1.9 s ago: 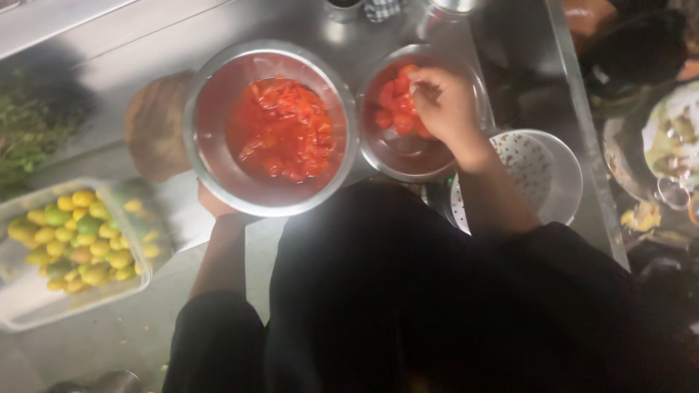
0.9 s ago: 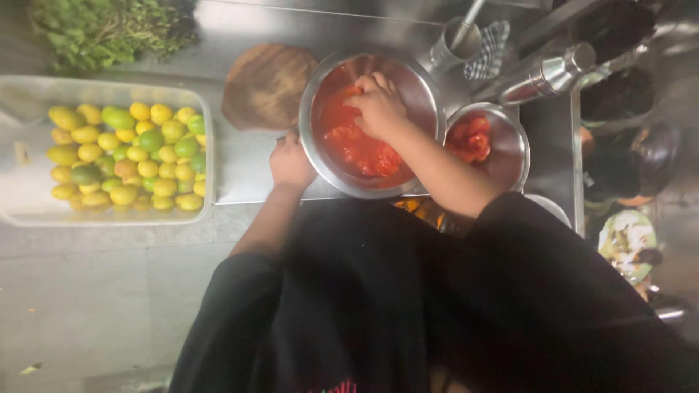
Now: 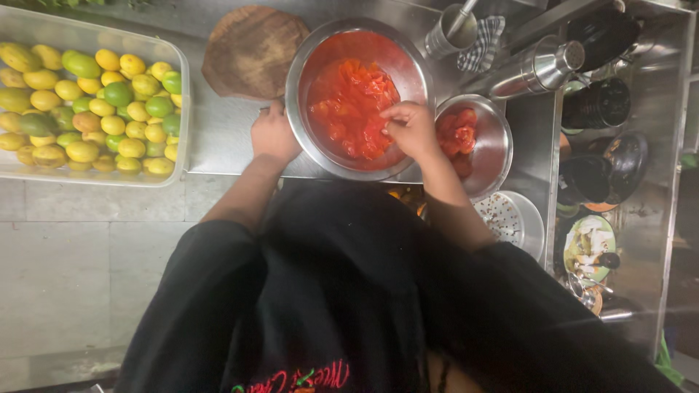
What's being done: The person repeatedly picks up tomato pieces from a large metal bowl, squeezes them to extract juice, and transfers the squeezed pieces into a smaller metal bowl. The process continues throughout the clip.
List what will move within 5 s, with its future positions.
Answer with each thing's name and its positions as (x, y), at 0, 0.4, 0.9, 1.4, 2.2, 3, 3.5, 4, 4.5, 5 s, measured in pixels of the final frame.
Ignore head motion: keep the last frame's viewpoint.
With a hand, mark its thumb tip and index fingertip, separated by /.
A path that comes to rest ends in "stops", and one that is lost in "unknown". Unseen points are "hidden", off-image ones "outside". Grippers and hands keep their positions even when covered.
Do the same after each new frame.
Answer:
red tomato piece: (390, 123) (383, 146) (399, 111) (379, 134) (429, 126) hidden hidden hidden hidden hidden
round red tomato piece: hidden hidden hidden hidden hidden hidden hidden (335, 130) (350, 130) (348, 127)
right hand: (388, 125)/(383, 115) (381, 148)/(387, 141) (403, 116)/(403, 100) (378, 134)/(376, 128) (435, 127)/(433, 120) (492, 117)/(496, 104) (371, 134)/(373, 123) (335, 139)/(330, 118) (349, 128)/(350, 126) (346, 130)/(349, 119)

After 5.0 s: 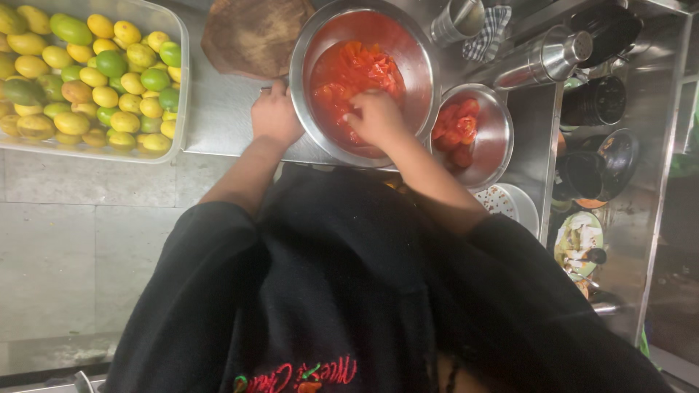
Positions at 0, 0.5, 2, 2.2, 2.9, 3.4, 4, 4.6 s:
round red tomato piece: (353, 115) (352, 113) (341, 122) (340, 119) (340, 119) (341, 124) (361, 116) (385, 112)
right hand: (350, 118)/(353, 106) (355, 112)/(355, 108) (351, 120)/(350, 115) (366, 109)/(365, 101) (361, 111)/(360, 105) (346, 133)/(336, 116) (364, 129)/(356, 104) (379, 119)/(379, 107)

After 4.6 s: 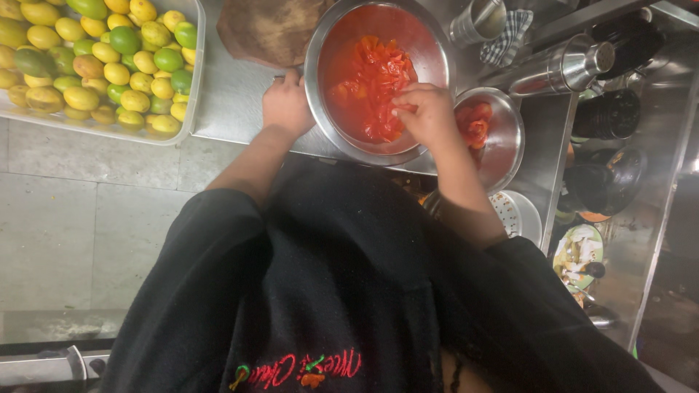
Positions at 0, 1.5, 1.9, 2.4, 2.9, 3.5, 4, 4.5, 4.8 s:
round red tomato piece: (402, 106) (464, 96) hidden hidden hidden hidden hidden hidden hidden
red tomato piece: hidden hidden hidden hidden hidden (362, 107) (393, 126) (413, 107) (399, 119)
left hand: (314, 96)/(306, 89) (328, 98)/(316, 77) (327, 100)/(313, 77) (320, 95)/(313, 78) (319, 93)/(312, 84) stops
right hand: (396, 113)/(396, 100) (453, 98)/(466, 80) (519, 111)/(520, 106) (428, 95)/(434, 88) (349, 99)/(345, 86) (362, 112)/(358, 100) (393, 136)/(393, 120) (413, 112)/(410, 100) (394, 118)/(396, 105)

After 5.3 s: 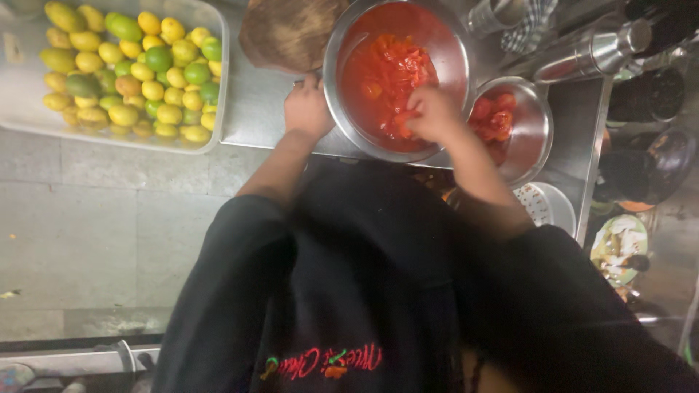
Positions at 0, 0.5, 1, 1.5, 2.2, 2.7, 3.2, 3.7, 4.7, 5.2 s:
red tomato piece: (415, 112) (429, 99) (432, 103) (426, 100) (507, 121) hidden hidden hidden hidden hidden
right hand: (410, 124)/(412, 108) (425, 102)/(423, 90) (425, 107)/(424, 98) (423, 92)/(421, 90) (500, 127)/(509, 110) (380, 102)/(376, 83) (385, 91)/(386, 90) (407, 80)/(406, 72) (408, 82)/(407, 76) (385, 110)/(368, 95)

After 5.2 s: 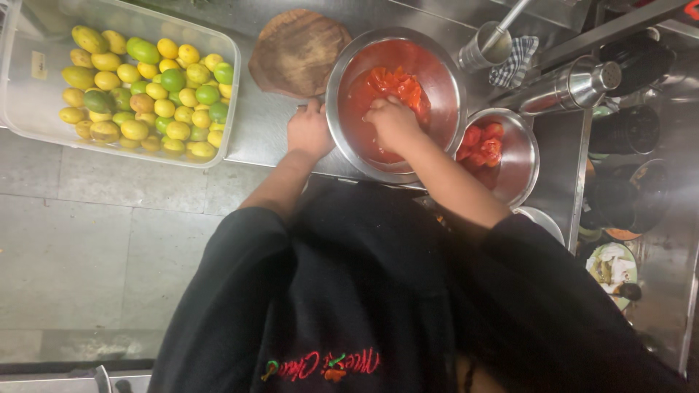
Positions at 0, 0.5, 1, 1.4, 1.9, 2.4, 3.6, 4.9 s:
small yellow-orange tomato piece: hidden (383, 111) (398, 124) (395, 146) (389, 145) (422, 131) (413, 135) hidden
left hand: (336, 123)/(326, 113) (334, 124)/(325, 116) (335, 124)/(323, 117) (332, 125)/(324, 116) (332, 126)/(323, 117) (333, 126)/(321, 117) (336, 124)/(328, 112) (326, 112)/(316, 99)
right hand: (382, 135)/(367, 121) (387, 124)/(384, 88) (395, 133)/(395, 116) (400, 136)/(399, 132) (389, 148)/(389, 134) (413, 142)/(411, 130) (408, 136)/(408, 129) (409, 131)/(407, 120)

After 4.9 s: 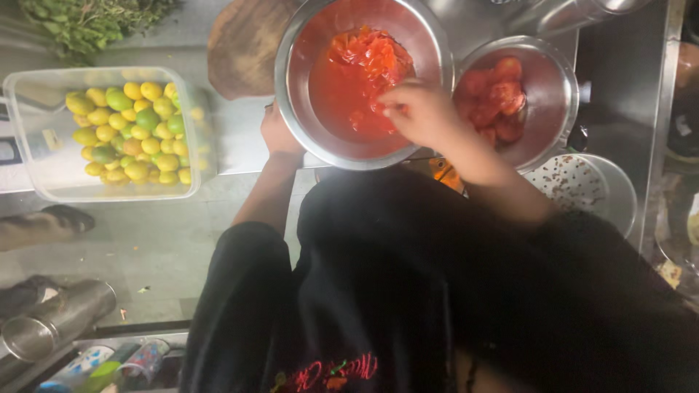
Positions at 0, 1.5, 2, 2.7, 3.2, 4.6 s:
red tomato piece: hidden (370, 129) (375, 114) (395, 108) (401, 91) hidden
left hand: (307, 108)/(294, 98) (316, 115)/(308, 109) stops
right hand: (387, 112)/(382, 101) (376, 131)/(365, 124) (382, 120)/(368, 103) (396, 111)/(387, 102) (408, 90)/(400, 82) (384, 125)/(377, 100)

